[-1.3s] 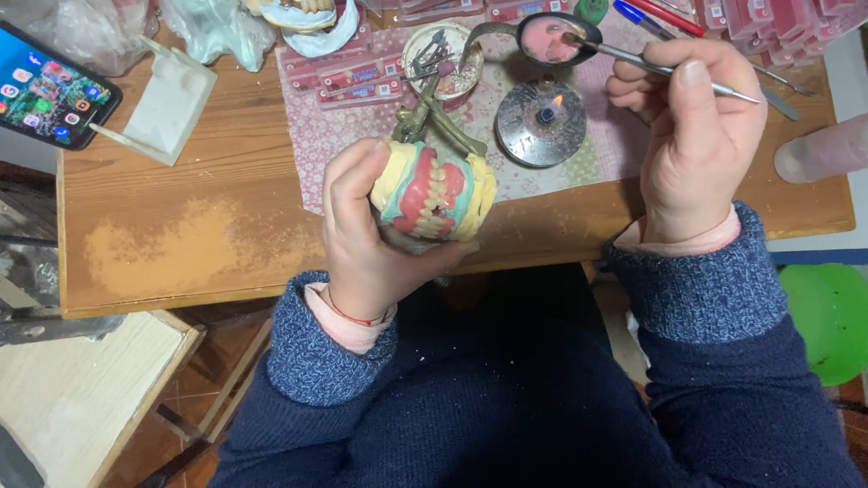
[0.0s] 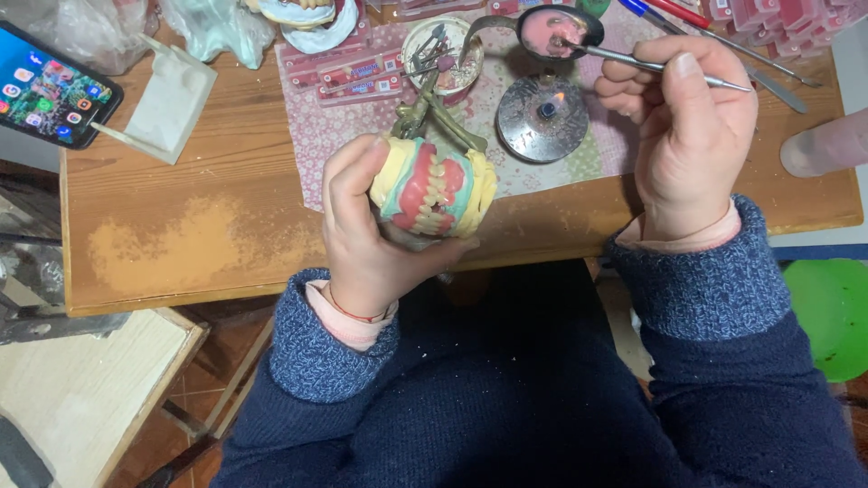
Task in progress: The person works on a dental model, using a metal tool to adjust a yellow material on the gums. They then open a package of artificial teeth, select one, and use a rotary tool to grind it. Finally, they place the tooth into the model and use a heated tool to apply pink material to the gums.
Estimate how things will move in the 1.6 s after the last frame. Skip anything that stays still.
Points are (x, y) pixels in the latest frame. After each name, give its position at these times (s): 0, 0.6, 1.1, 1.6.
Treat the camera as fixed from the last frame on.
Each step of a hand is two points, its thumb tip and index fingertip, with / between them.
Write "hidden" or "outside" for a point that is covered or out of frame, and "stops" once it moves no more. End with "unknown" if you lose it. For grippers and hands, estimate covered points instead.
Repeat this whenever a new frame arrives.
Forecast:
metal wax spatula: (656, 68) (648, 89) (634, 94) (557, 167)
right hand: (685, 59)/(650, 60) (692, 73)/(652, 88) (687, 79)/(649, 102) (604, 146)/(566, 166)

